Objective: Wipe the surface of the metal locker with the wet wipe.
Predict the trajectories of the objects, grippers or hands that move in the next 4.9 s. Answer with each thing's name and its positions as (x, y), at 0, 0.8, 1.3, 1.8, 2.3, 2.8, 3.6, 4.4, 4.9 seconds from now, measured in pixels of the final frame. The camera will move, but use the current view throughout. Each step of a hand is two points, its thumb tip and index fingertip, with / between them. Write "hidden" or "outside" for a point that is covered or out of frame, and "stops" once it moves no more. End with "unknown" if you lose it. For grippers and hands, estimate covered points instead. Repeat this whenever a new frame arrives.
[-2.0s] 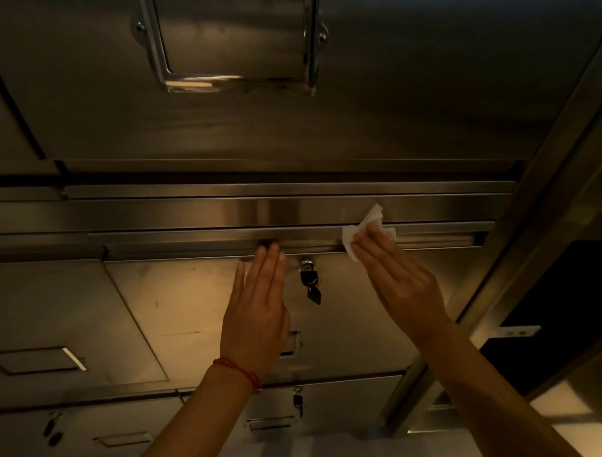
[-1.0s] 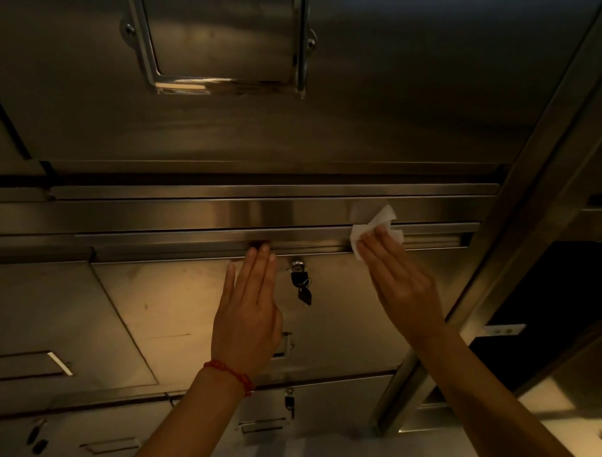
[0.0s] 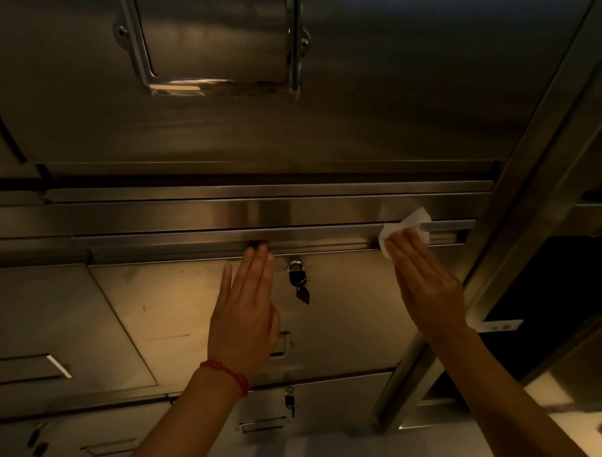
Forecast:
white wet wipe: (404, 232) (417, 233) (417, 225) (425, 224) (435, 227) (442, 229) (388, 231) (318, 227) (240, 228)
left hand: (268, 310)/(266, 258) (269, 309)/(267, 256) (271, 303)/(267, 255) (274, 296)/(268, 254) (271, 297)/(266, 255) (273, 297)/(266, 253) (272, 298)/(265, 255) (250, 305)/(249, 255) (193, 309)/(187, 257)
right hand: (396, 262)/(393, 238) (400, 266)/(405, 239) (403, 260)/(406, 233) (409, 259)/(411, 234) (419, 264)/(422, 235) (428, 265)/(431, 236) (381, 271)/(378, 241) (313, 262)/(307, 238) (245, 258)/(229, 241)

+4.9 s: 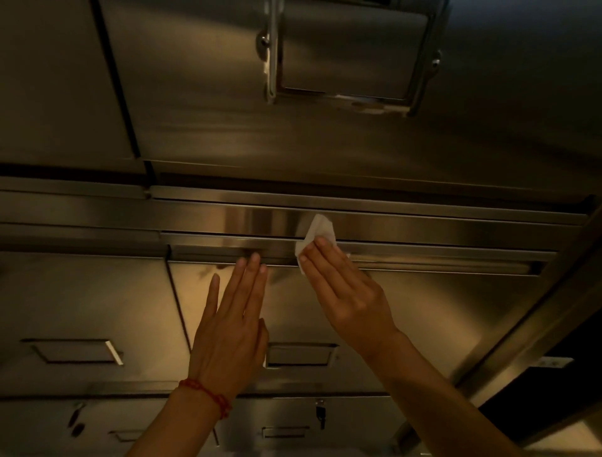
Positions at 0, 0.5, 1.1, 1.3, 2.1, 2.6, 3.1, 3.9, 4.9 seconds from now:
white wet wipe: (318, 238) (268, 235) (193, 231) (172, 229) (140, 232) (138, 231) (115, 231) (87, 230) (77, 229)
left hand: (262, 314)/(260, 261) (224, 313)/(220, 260) (159, 316)/(153, 260) (136, 317)/(129, 260) (128, 322)/(112, 257) (116, 301)/(97, 250) (85, 296)/(75, 246) (60, 299)/(71, 257) (51, 304)/(62, 256)
right hand: (321, 269)/(306, 250) (274, 267)/(255, 250) (199, 261)/(184, 249) (181, 263)/(160, 248) (155, 265)/(127, 248) (154, 265)/(128, 249) (125, 258)/(106, 245) (97, 256)/(84, 241) (91, 251)/(78, 243)

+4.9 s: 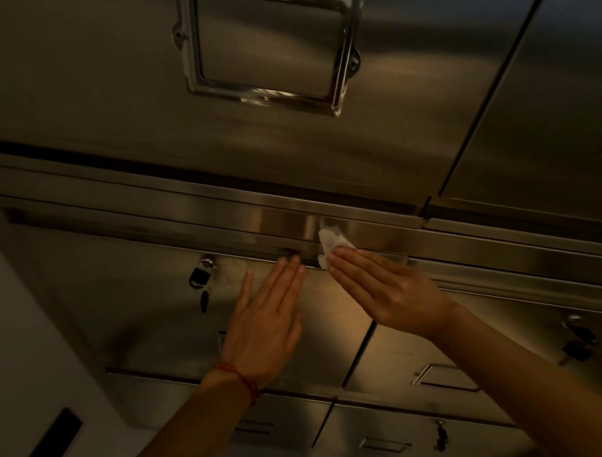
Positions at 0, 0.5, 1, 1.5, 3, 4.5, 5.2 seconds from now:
white wet wipe: (334, 248) (326, 246) (316, 245) (314, 244) (365, 251) (239, 233) (202, 228)
left hand: (298, 311)/(296, 267) (277, 308)/(272, 265) (273, 309)/(272, 270) (275, 307)/(272, 272) (279, 307)/(274, 270) (189, 312)/(174, 257) (186, 316)/(175, 257)
right hand: (353, 269)/(330, 260) (349, 266)/(324, 259) (335, 265)/(312, 257) (333, 270)/(311, 258) (386, 283)/(359, 268) (258, 262)/(236, 249) (220, 258)/(203, 246)

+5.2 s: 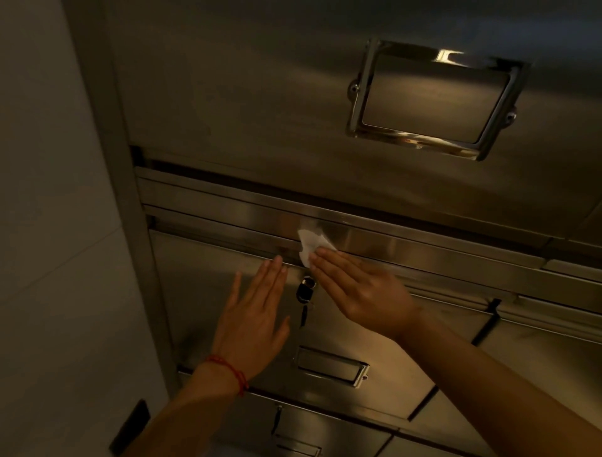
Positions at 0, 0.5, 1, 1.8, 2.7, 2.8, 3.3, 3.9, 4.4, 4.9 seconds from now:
white wet wipe: (315, 248) (317, 247) (311, 246) (306, 245) (285, 240) (280, 239) (269, 236) (252, 232) (234, 227) (223, 225)
left hand: (283, 327)/(279, 271) (279, 327)/(277, 271) (279, 327)/(278, 271) (282, 322)/(279, 268) (260, 300)/(258, 250) (255, 300)/(253, 249) (226, 311)/(232, 255) (214, 299)/(221, 246) (205, 304)/(211, 246) (197, 293)/(195, 238)
right hand: (332, 277)/(313, 264) (332, 278)/(313, 263) (328, 274)/(308, 261) (321, 272)/(302, 262) (303, 269)/(283, 258) (298, 268)/(278, 257) (290, 265)/(268, 253) (274, 260)/(254, 248) (254, 256)/(236, 247) (241, 255)/(224, 244)

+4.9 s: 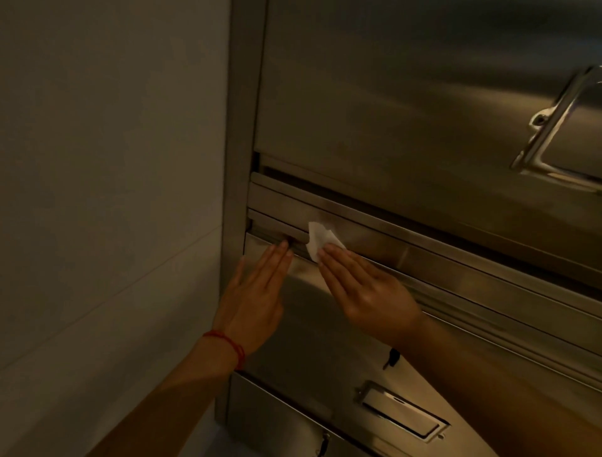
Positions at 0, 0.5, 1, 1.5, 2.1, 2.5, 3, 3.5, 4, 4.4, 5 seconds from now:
white wet wipe: (324, 242) (309, 236) (296, 232) (271, 221) (277, 223) (315, 238) (367, 260) (424, 285) (470, 304) (496, 315) (504, 320)
left hand: (278, 304)/(289, 249) (276, 291)/(279, 246) (251, 293)/(256, 238) (245, 279)/(238, 234) (253, 296)/(255, 240) (287, 302)/(294, 250) (308, 324)/(322, 268) (330, 334)/(339, 278) (352, 338)/(362, 282) (363, 343)/(375, 287) (381, 357)/(396, 303)
right hand: (340, 278)/(319, 261) (326, 272)/(308, 254) (309, 265)/(294, 248) (283, 265)/(267, 245) (288, 273)/(276, 250) (330, 276)/(314, 260) (385, 294)/(363, 279) (451, 317)/(417, 302) (501, 341)/(464, 320) (527, 355)/(490, 329) (522, 393)/(511, 347)

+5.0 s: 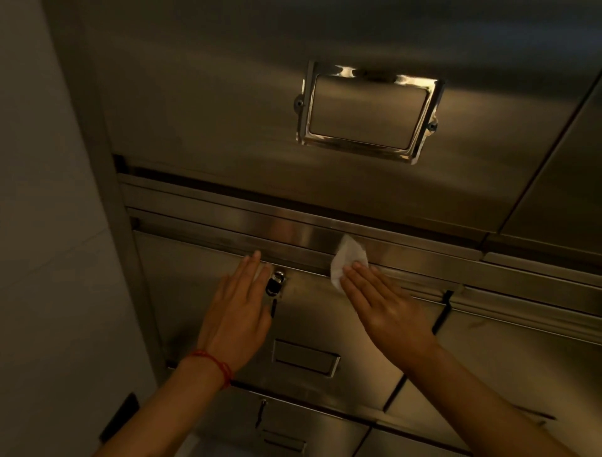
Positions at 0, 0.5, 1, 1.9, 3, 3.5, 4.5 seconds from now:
white wet wipe: (348, 261) (364, 276) (417, 268) outside hidden hidden hidden
left hand: (261, 311)/(267, 265) (300, 320)/(307, 270) (368, 314)/(387, 251) outside unknown
right hand: (367, 312)/(350, 279) (377, 335)/(369, 290) (430, 336)/(426, 279) outside unknown

